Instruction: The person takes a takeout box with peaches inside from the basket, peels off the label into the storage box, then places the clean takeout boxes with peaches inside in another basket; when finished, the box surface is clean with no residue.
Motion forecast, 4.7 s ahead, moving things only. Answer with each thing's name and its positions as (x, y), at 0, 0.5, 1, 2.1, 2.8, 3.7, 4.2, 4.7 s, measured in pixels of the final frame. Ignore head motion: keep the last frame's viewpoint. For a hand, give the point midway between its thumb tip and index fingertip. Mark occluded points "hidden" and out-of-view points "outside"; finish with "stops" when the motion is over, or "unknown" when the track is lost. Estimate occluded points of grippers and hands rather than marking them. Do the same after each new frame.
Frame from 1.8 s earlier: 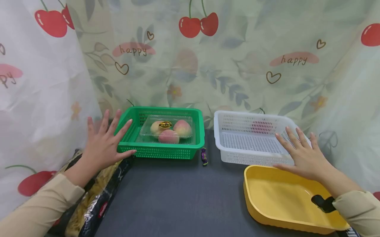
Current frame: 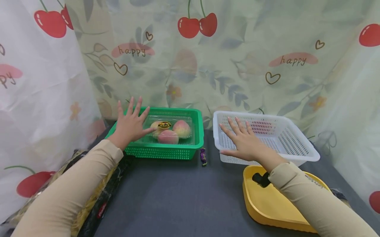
clear plastic takeout box of peaches: (167, 130) (167, 130) (167, 130) (167, 130) (168, 131) (167, 131) (167, 129) (164, 121)
black and gold sticker label: (164, 124) (164, 124) (164, 124) (164, 124) (165, 127) (163, 126) (163, 124) (159, 114)
left hand: (154, 118) (158, 116) (158, 121) (151, 124) (153, 125) (149, 123) (147, 118) (142, 111)
right hand: (219, 137) (203, 134) (193, 126) (197, 128) stops

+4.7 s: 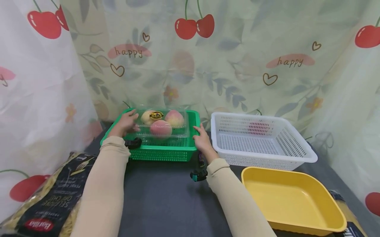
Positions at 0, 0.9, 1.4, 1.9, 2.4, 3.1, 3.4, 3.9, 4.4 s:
clear plastic takeout box of peaches: (161, 122) (154, 117) (155, 120) (156, 130) (172, 163) (188, 201) (193, 203) stops
black and gold sticker label: (156, 115) (148, 109) (149, 112) (149, 120) (165, 150) (183, 191) (188, 193) stops
left hand: (139, 112) (128, 104) (126, 105) (125, 115) (140, 139) (156, 178) (161, 181) (171, 178) (177, 182)

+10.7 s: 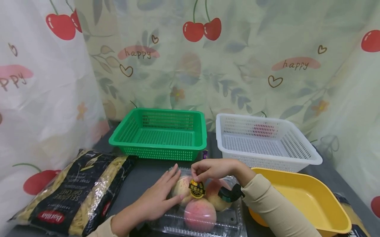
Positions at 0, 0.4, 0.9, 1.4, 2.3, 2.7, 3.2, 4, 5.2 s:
black and gold sticker label: (197, 189) (196, 186) (197, 185) (208, 186) (248, 177) (263, 177) (272, 175) (274, 179) (274, 187)
right hand: (196, 178) (195, 175) (196, 175) (208, 178) (247, 169) (264, 170) (274, 169) (274, 172) (272, 181)

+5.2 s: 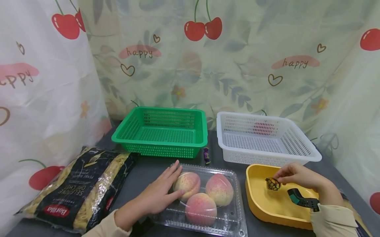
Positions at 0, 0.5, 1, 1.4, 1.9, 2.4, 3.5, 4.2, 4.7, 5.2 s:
black and gold sticker label: (273, 184) (274, 185) (275, 187) (274, 196) stops
right hand: (272, 177) (272, 178) (273, 178) (274, 178) (274, 175) (276, 170) (288, 150) (293, 135) (295, 134) unknown

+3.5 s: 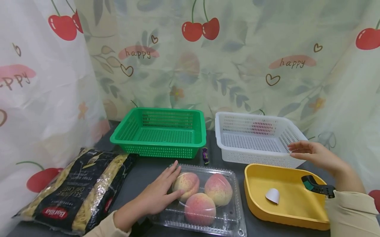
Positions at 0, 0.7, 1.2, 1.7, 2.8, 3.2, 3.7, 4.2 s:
right hand: (286, 149) (290, 134) (292, 133) unknown

